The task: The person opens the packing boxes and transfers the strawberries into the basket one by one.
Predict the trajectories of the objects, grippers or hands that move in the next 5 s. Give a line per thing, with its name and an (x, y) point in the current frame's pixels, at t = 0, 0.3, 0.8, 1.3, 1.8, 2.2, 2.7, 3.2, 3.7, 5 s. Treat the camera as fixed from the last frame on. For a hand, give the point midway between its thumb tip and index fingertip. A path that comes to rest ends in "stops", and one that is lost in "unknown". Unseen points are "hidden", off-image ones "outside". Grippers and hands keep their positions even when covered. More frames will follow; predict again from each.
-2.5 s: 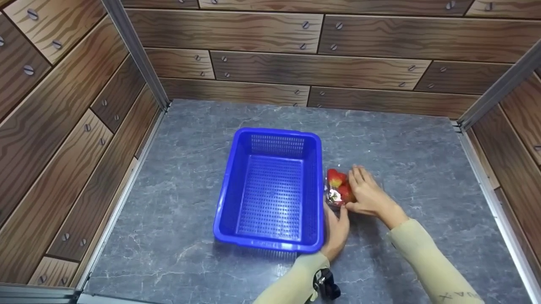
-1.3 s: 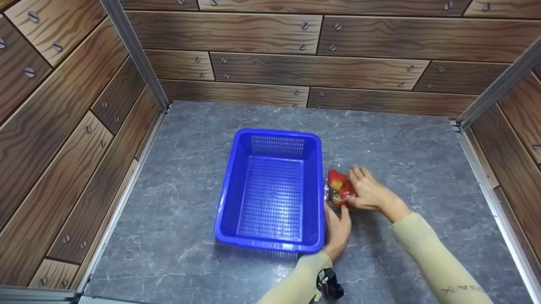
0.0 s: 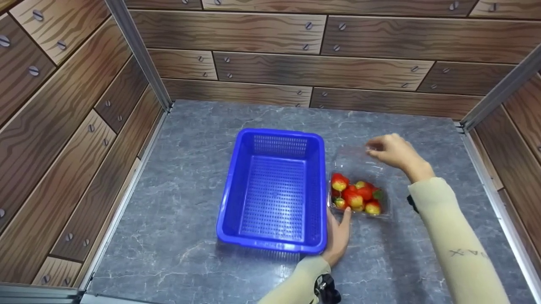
left hand: (337, 204) (339, 205) (340, 208) (341, 210) (353, 235) (354, 252) (262, 200) (227, 185) (232, 190) (235, 192)
right hand: (372, 154) (390, 144) (393, 163) (390, 167) (392, 170) (389, 172) (391, 170) (368, 173) (342, 186) (343, 189)

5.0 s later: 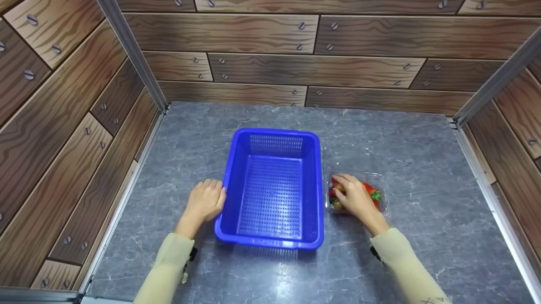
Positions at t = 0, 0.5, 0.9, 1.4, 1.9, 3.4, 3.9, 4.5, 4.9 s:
red and yellow strawberry: (336, 183) (341, 180) (339, 166) (322, 158) (298, 158) (267, 187) (265, 191) stops
right hand: (339, 186) (343, 181) (339, 169) (323, 162) (301, 163) (277, 192) (273, 196) (270, 192) (275, 181)

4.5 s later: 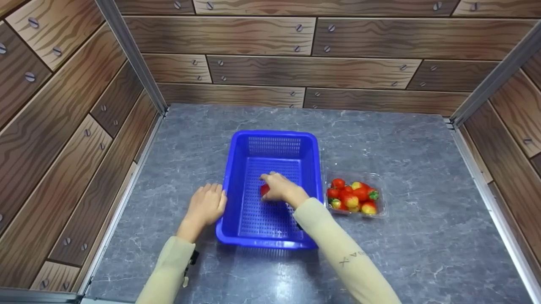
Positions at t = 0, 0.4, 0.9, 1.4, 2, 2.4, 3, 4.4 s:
red and yellow strawberry: (350, 200) (350, 200) (350, 200) (350, 200) (350, 200) (347, 199) (344, 196) (324, 174)
right hand: (269, 193) (274, 182) (287, 169) (319, 163) (349, 185) (349, 197) (350, 200) (327, 181)

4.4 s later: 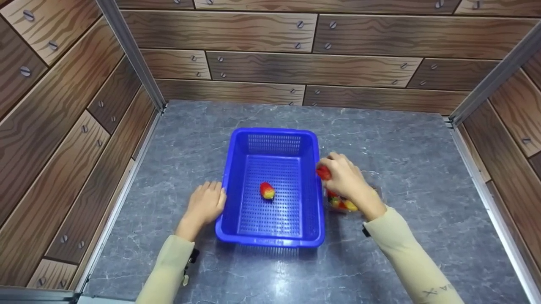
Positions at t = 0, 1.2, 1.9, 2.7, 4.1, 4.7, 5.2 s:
red and yellow strawberry: (325, 172) (267, 193) (256, 203) (252, 210) (257, 211) stops
right hand: (327, 179) (277, 199) (267, 209) (261, 212) (275, 194) (318, 180) (344, 186)

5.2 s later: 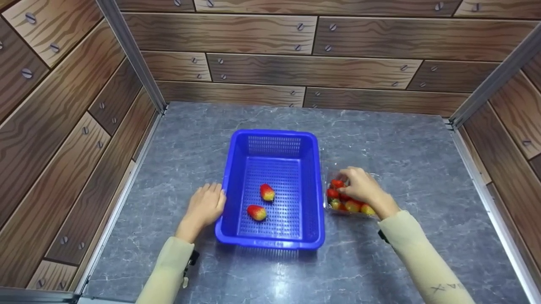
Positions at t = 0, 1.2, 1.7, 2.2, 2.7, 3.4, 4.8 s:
red strawberry: hidden (356, 190) (349, 177) (328, 173) (308, 177) (287, 195) (283, 219)
right hand: (344, 188) (360, 194) (354, 183) (333, 178) (312, 182) (295, 200) (291, 220)

